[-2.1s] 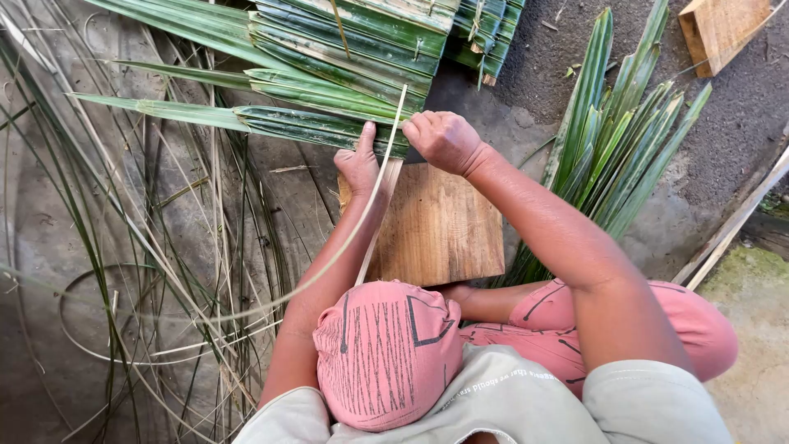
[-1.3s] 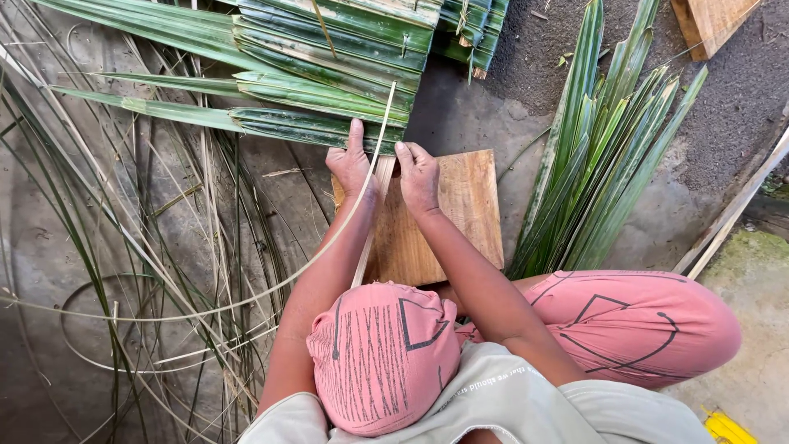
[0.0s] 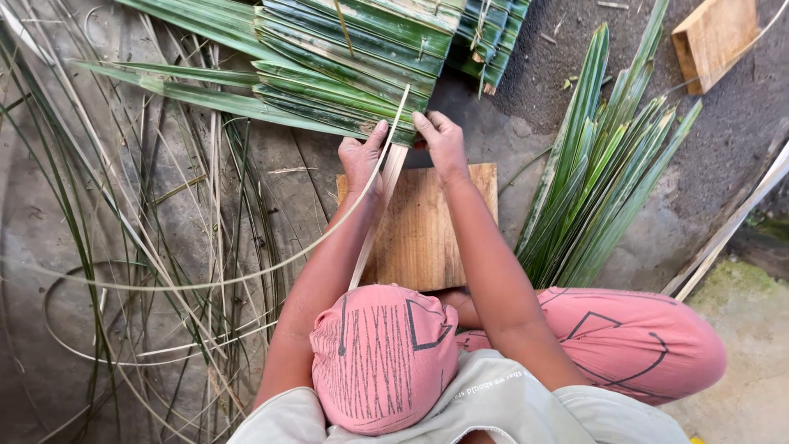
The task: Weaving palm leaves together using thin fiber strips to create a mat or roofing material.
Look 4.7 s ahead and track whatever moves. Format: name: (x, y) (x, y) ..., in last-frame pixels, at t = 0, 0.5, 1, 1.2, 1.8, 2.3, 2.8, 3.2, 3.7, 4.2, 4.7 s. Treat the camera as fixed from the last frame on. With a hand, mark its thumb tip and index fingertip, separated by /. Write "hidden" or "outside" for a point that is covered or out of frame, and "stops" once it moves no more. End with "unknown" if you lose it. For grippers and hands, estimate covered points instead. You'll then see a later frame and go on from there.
woven palm leaf panel on a wooden slat: (349, 64) (344, 51) (340, 50) (333, 45) (336, 46) (337, 31) (345, 28) (336, 26) (342, 58) (334, 61) (333, 45)
long thin fiber strip: (290, 261) (290, 261) (257, 312) (294, 286) (240, 294) (258, 281) (250, 291) (265, 302) (288, 307) (316, 312) (246, 340)
left hand: (381, 124)/(368, 131) (372, 107)/(367, 115) (377, 103)/(370, 115) (373, 110)/(371, 114) (370, 105)/(369, 109) (375, 104)/(367, 115) (372, 106)/(364, 118) (371, 96)/(364, 112) (380, 97)/(366, 97) (369, 91)/(366, 114) (367, 96)/(366, 98)
right hand: (416, 115)/(414, 119) (393, 113)/(398, 109) (367, 83)/(360, 83) (367, 77)/(366, 79) (373, 80)/(365, 81) (333, 73)/(329, 69) (285, 53)/(278, 48) (259, 22)/(259, 23) unknown

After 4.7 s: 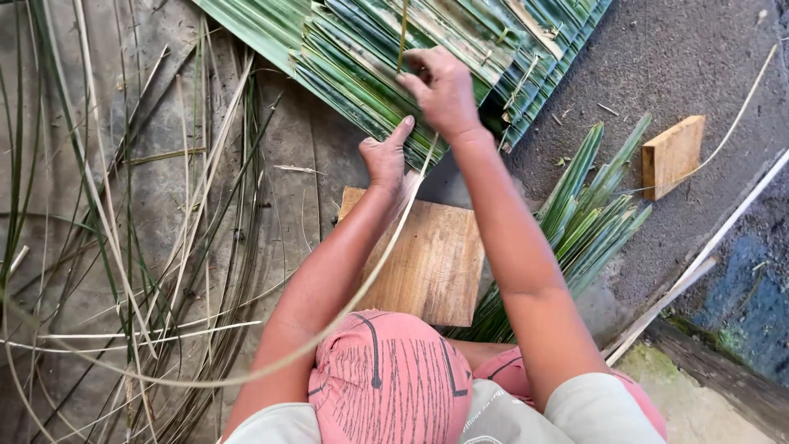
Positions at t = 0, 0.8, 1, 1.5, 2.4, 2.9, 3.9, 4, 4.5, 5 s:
woven palm leaf panel on a wooden slat: (392, 64) (394, 53) (394, 53) (394, 58) (387, 64) (382, 62) (390, 52) (391, 54) (390, 50) (406, 47)
long thin fiber strip: (308, 348) (463, 151) (251, 314) (508, 116) (511, 80) (552, 85) (321, 321) (321, 322) (290, 328) (263, 308)
left hand: (406, 122)/(402, 122) (402, 126)/(390, 134) (404, 127)/(389, 136) (408, 123)/(395, 127) (401, 114)/(383, 125) (411, 120)/(393, 124) (410, 123)/(393, 125) (409, 123)/(393, 124) (410, 122)/(396, 122) (427, 117)/(413, 122)
right hand: (402, 77)/(403, 57) (395, 79)/(393, 75) (390, 67)/(391, 66) (390, 51)/(388, 55) (429, 143)/(434, 143) (460, 130)/(459, 132) (433, 127)/(438, 131) (432, 128)/(437, 132) (423, 126)/(431, 128) (454, 123)/(456, 125)

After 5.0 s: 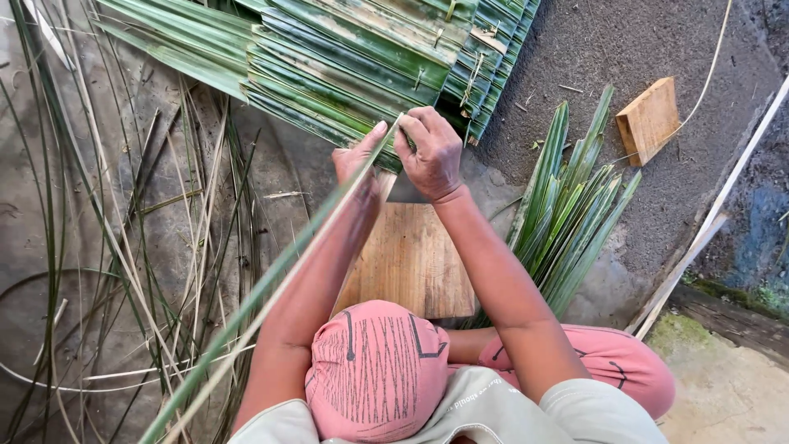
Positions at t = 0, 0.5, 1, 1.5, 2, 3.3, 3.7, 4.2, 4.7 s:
woven palm leaf panel on a wooden slat: (348, 68) (355, 72) (364, 71) (370, 76) (362, 77) stops
long thin fiber strip: (253, 327) (276, 316) (254, 327) (242, 329) (239, 331) (300, 310) (300, 292) (316, 270) (404, 125)
left hand: (382, 125)/(373, 132) (387, 122)/(376, 128) (394, 121)/(383, 141) (396, 126)/(386, 136) (394, 128)/(386, 137) (400, 121)/(384, 142) (391, 126)/(381, 146) (387, 135)/(379, 147) (399, 131)/(388, 143)
right hand: (393, 125)/(396, 127) (409, 145)/(407, 140) (394, 139)/(399, 138) (406, 162)/(406, 165) (411, 148)/(405, 151) (397, 148)/(397, 153) (417, 147)/(411, 156) (388, 169)/(386, 170) (393, 224)/(387, 224)

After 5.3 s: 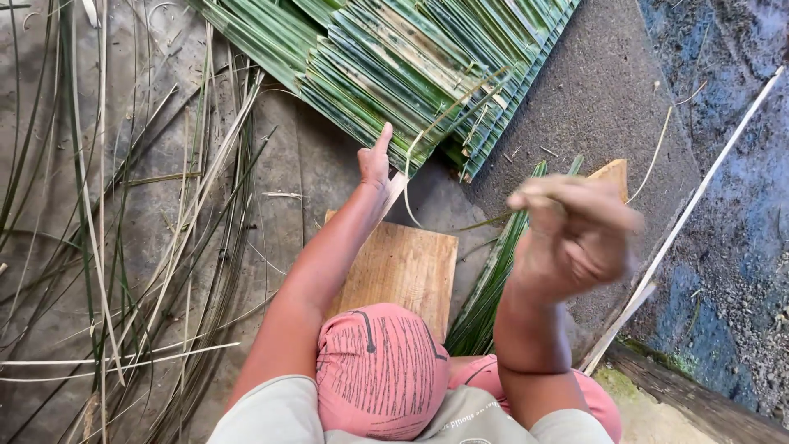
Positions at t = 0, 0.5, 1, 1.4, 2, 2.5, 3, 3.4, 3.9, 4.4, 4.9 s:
woven palm leaf panel on a wooden slat: (392, 80) (372, 69) (383, 73) (378, 76) (388, 67) (400, 63) (413, 57) (410, 59) (413, 58) (410, 57) (403, 59)
long thin fiber strip: (425, 227) (464, 77) (526, 50) (499, 63) (447, 92) (457, 84) (358, 126) (333, 170) (345, 155) (302, 178) (300, 231)
left hand: (386, 127)/(394, 144) (334, 157)/(338, 148) (375, 125)/(374, 126) (382, 131)/(378, 139) (386, 133)/(378, 142) (395, 120)/(382, 141) (396, 126)/(383, 142) (390, 129)/(376, 145) (394, 128)/(380, 141) (395, 128)/(382, 145) (393, 129)/(380, 139)
right hand: (542, 199)/(563, 201) (335, 107)/(333, 100) (363, 107)/(365, 101) (358, 119)/(356, 104) (392, 150)/(395, 150) (389, 171)/(395, 154) (395, 173)/(391, 173) (396, 167)/(400, 149) (387, 180)/(389, 183) (399, 158)/(398, 154) (359, 222)/(363, 227)

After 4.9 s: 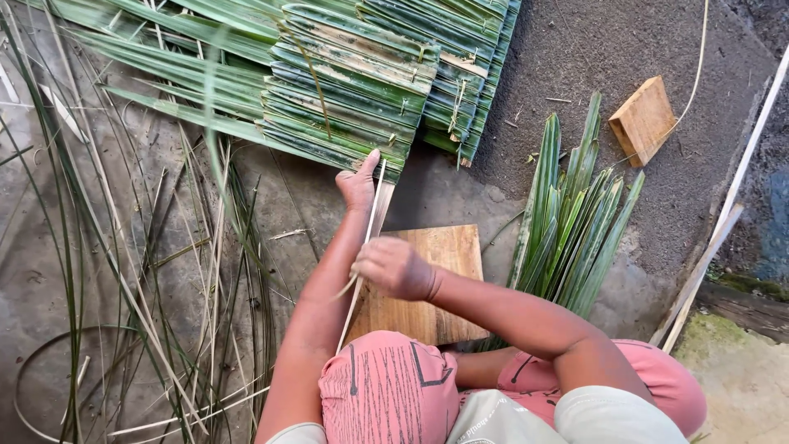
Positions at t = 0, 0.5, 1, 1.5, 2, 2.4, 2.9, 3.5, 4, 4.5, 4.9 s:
woven palm leaf panel on a wooden slat: (348, 92) (351, 94) (350, 94) (357, 93) (380, 109) stops
long thin fiber strip: (296, 296) (373, 189) (354, 149) (390, 193) (397, 198) (401, 201) (405, 204) (292, 143) (300, 128) (329, 148) (344, 167)
long green palm leaf: hidden hidden hidden hidden hidden hidden hidden hidden hidden (595, 255) (562, 242)
small bunch of green palm leaves: hidden hidden hidden hidden hidden hidden hidden hidden hidden (538, 190) (512, 186)
left hand: (377, 150)/(369, 164) (378, 153)/(373, 165) (378, 150)/(372, 161) (367, 159)/(370, 172) (362, 219)/(361, 207) (380, 222)/(378, 210) (370, 213)/(364, 200) (370, 195)/(358, 182) (376, 199)/(363, 184) (383, 229)/(376, 218) (387, 239)/(376, 226)
right hand: (350, 269)/(358, 271) (368, 182)/(368, 184) (367, 216)/(370, 241) (389, 240)/(384, 195) (402, 223)/(399, 216) (467, 196)/(461, 190) (644, 196)/(645, 216) (597, 291)/(594, 288) (586, 285)/(581, 270) (594, 260)/(585, 240) (564, 250)/(553, 236)

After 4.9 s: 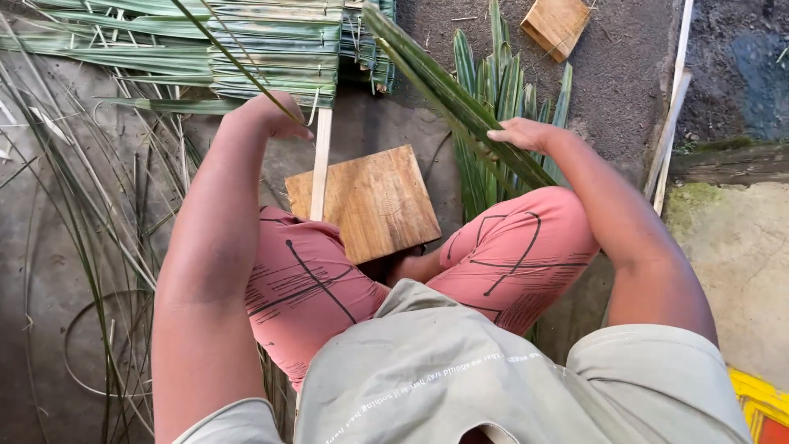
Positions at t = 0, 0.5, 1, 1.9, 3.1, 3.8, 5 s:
woven palm leaf panel on a wooden slat: (274, 52) (274, 52) (274, 52) (274, 52) (271, 81) stops
long thin fiber strip: (240, 68) (251, 62) (249, 68) (252, 52) (202, 173) stops
long green palm leaf: (487, 133) (498, 154) (496, 145) (416, 156) (340, 142) stops
small bunch of green palm leaves: (469, 130) (438, 161) stops
left hand: (305, 139)/(298, 135) (310, 106)/(298, 110) (305, 109)/(297, 104) (280, 82)/(285, 101) (300, 135)/(299, 149) (308, 128)/(308, 139) (313, 129)/(309, 137)
right hand: (485, 136)/(483, 135) (484, 136)/(477, 141) (497, 146)/(486, 152) (415, 156)/(414, 145) (332, 146)/(335, 140) (337, 143)/(338, 128) (333, 145)/(351, 137)

